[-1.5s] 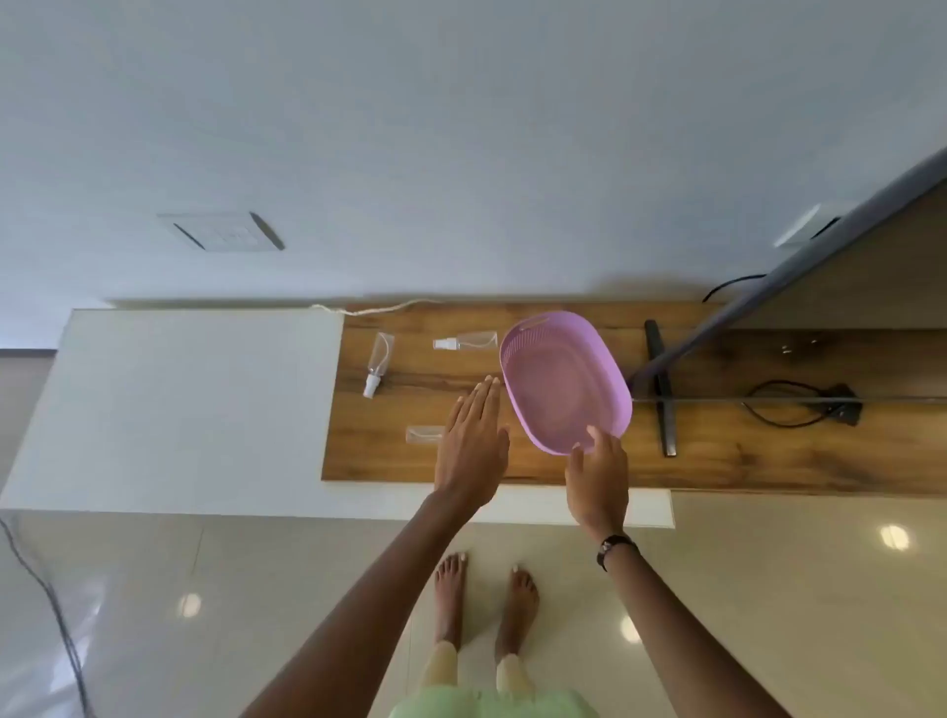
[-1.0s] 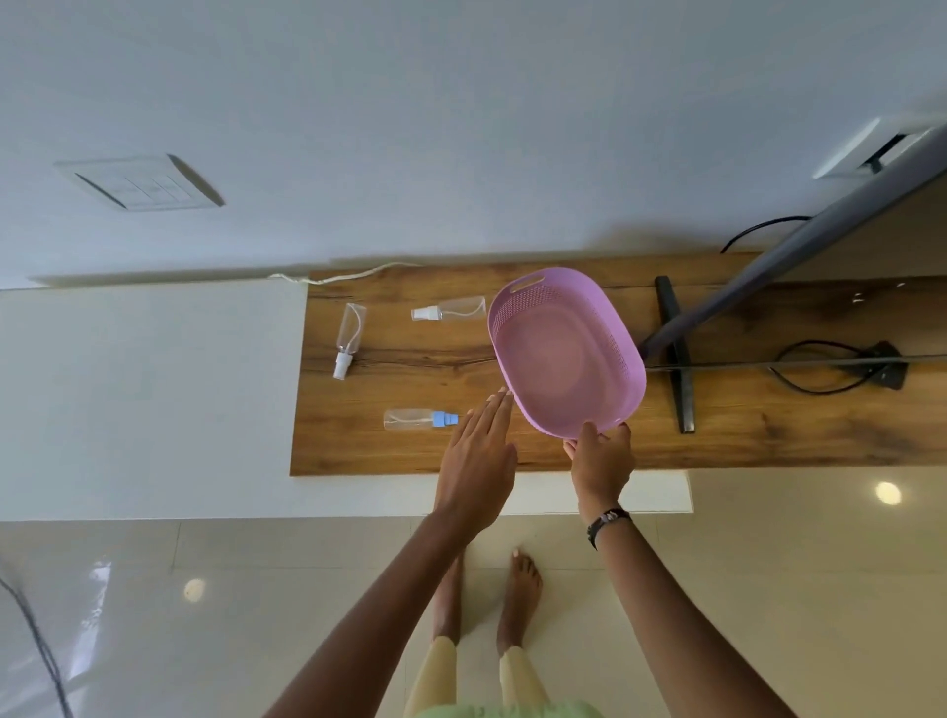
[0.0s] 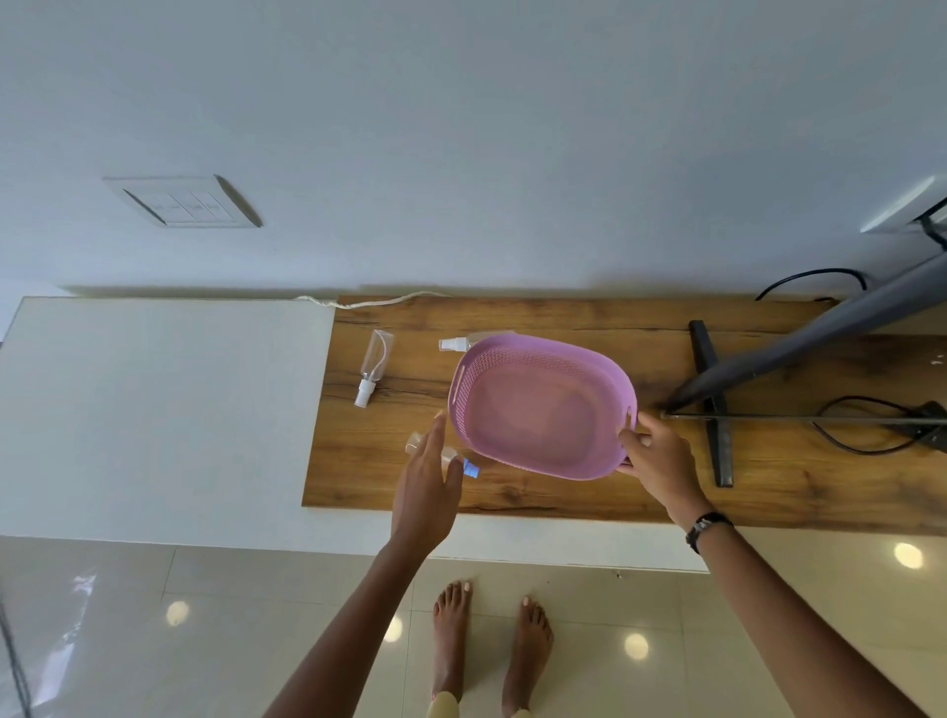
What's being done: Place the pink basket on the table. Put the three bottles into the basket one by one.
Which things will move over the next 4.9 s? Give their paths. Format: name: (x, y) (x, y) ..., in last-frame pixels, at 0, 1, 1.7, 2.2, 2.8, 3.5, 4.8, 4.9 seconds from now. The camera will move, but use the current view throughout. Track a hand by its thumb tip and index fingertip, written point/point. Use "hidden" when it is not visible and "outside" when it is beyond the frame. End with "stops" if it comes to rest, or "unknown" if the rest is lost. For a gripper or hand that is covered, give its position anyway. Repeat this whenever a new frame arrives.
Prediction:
pink plastic basket: (543, 406) (531, 393) (531, 393) (531, 393) (528, 395) (501, 432) stops
clear spray bottle with blue cap: (444, 456) (444, 456) (421, 455) (455, 384) (487, 404) (451, 429) stops
left hand: (459, 454)/(442, 406) (426, 474)/(415, 446) (432, 482)/(433, 452) (443, 429)/(450, 385) (456, 432)/(461, 406) (432, 471)/(435, 444) (418, 396)/(408, 368) (419, 391)/(409, 363)
right hand: (617, 431)/(615, 424) (498, 497)/(490, 487) (430, 487)/(438, 444) (455, 410)/(473, 373) (488, 403)/(488, 402) (449, 426)/(451, 412) (486, 342)/(478, 345) (483, 336)/(478, 337)

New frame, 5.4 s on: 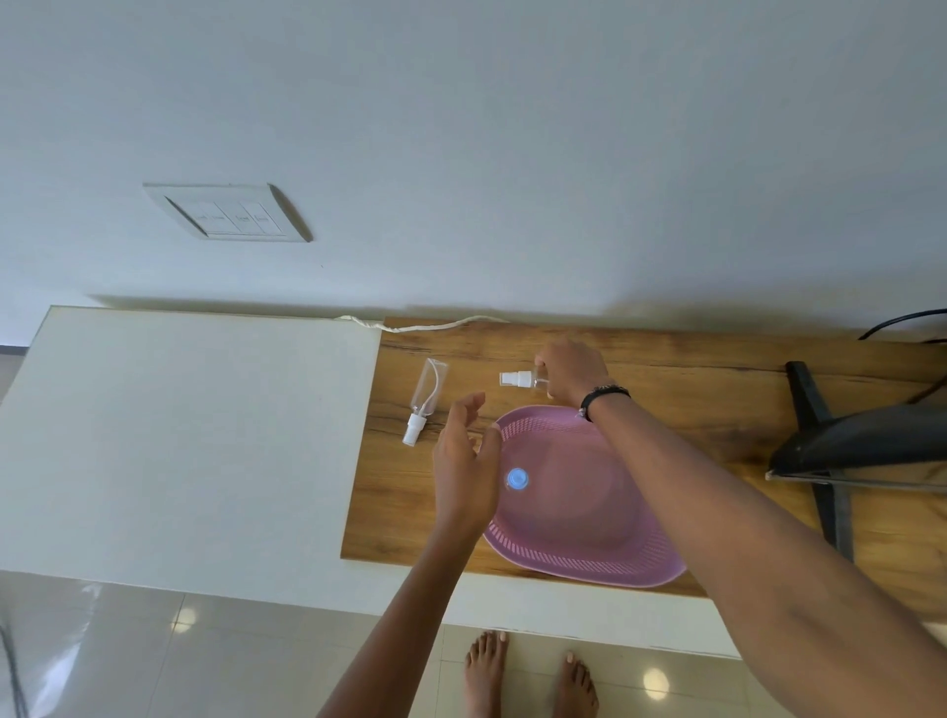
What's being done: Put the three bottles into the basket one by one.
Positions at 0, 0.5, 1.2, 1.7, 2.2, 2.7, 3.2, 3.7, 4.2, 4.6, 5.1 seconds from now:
clear spray bottle with white cap: (534, 380) (589, 413) (597, 498) (582, 497) stops
clear spray bottle with white cap: (425, 401) (425, 401) (425, 401) (425, 401) (425, 401) (425, 401) (422, 402) (411, 408) (559, 409) (648, 489) (627, 498)
left hand: (495, 425)/(484, 392) (539, 450)/(530, 395) (582, 550)/(583, 493) (576, 547)/(576, 492) (566, 551)/(559, 492) (446, 488)/(434, 440) (383, 462)/(371, 428) (379, 463)/(363, 422) (539, 455)/(552, 403) (630, 560)/(639, 492) (597, 572)/(592, 513)
right hand: (559, 371)/(547, 373) (565, 436)/(566, 389) (579, 490)/(577, 482) (567, 497)/(568, 483) (586, 507)/(583, 471) (481, 462)/(462, 422) (435, 412)/(414, 395) (418, 407)/(404, 402) (544, 433)/(543, 383) (635, 513)/(649, 471) (641, 499)/(635, 501)

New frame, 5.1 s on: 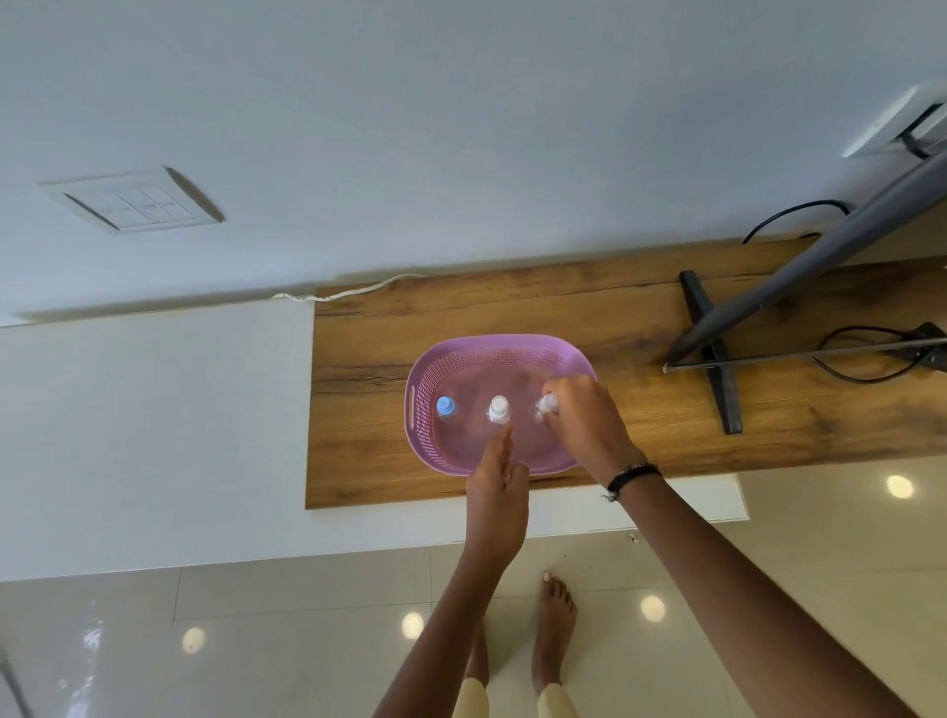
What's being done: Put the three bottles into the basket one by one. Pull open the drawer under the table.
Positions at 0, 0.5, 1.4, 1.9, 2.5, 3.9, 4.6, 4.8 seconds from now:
white drawer: hidden hidden hidden (553, 554) (551, 547) (540, 570) (533, 582) (532, 595)
left hand: (517, 465)/(510, 419) (514, 463)/(509, 417) (548, 524)/(557, 485) (573, 592)/(576, 548) (613, 590)/(604, 547) (582, 590)/(574, 546) (532, 629)/(544, 583) (533, 656)/(547, 609)
right hand: (555, 403)/(550, 406) (552, 408)/(543, 380) (617, 498)/(609, 474) (673, 583)/(667, 560) (727, 525)/(742, 494) (695, 578)/(690, 539) (572, 621)/(555, 598) (577, 657)/(560, 633)

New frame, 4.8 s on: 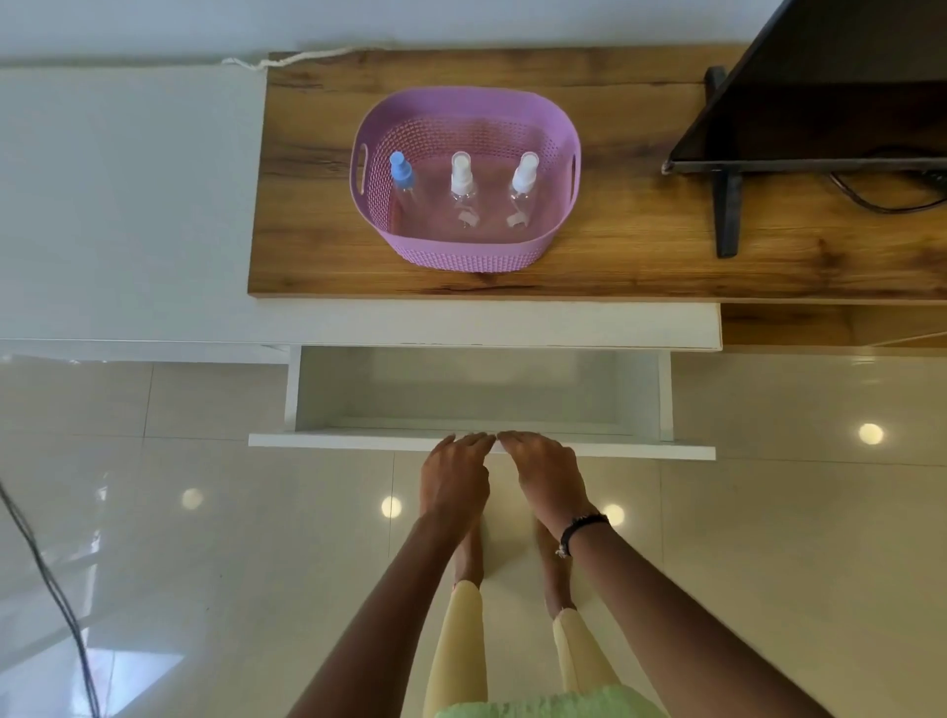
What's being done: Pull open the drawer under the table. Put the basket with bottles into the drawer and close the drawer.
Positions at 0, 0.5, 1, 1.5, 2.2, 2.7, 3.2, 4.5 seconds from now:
pink plastic basket: (466, 178) (466, 178) (466, 178) (466, 178) (466, 178) (464, 173) (454, 188) (472, 406)
white drawer: (481, 403) (478, 432) (480, 438) stops
left hand: (473, 453)/(494, 417) (476, 511)/(495, 481) (475, 519)/(494, 488) (474, 527)/(493, 501) (407, 339)/(393, 303) (385, 220)/(380, 194) (382, 260)/(373, 224) (438, 432)/(440, 426)
right hand: (518, 465)/(505, 443) (514, 546)/(503, 513) (514, 564)/(502, 525) (516, 562)/(502, 526) (556, 291)/(559, 291) (554, 213)/(551, 220) (562, 248)/(551, 261) (538, 439)/(532, 430)

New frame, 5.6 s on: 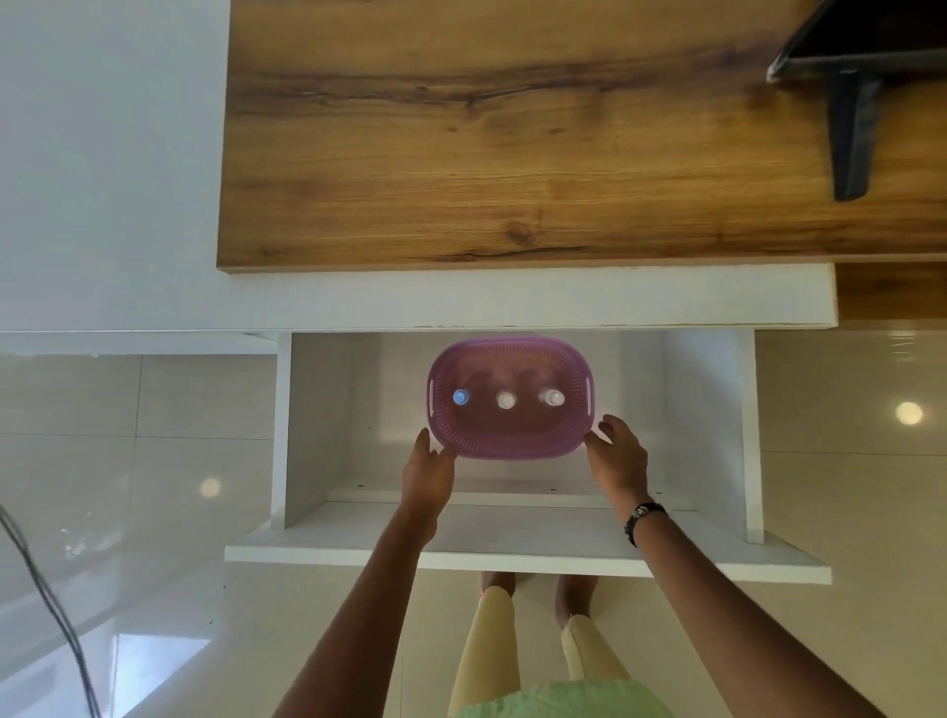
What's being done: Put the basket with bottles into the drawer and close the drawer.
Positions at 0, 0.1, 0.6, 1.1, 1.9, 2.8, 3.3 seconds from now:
white drawer: (518, 447) (518, 447) (517, 450) (517, 452) (516, 421) (517, 365) (521, 343)
left hand: (459, 435)/(439, 428) (454, 447)/(449, 426) (521, 599)/(525, 545) (501, 660)/(514, 605) (486, 558)/(505, 528) (492, 410)/(511, 388) (505, 368)/(503, 318)
right hand: (588, 432)/(600, 419) (586, 442)/(587, 425) (537, 573)/(525, 545) (558, 610)/(537, 571) (556, 532)/(534, 498) (551, 399)/(536, 371) (546, 353)/(538, 319)

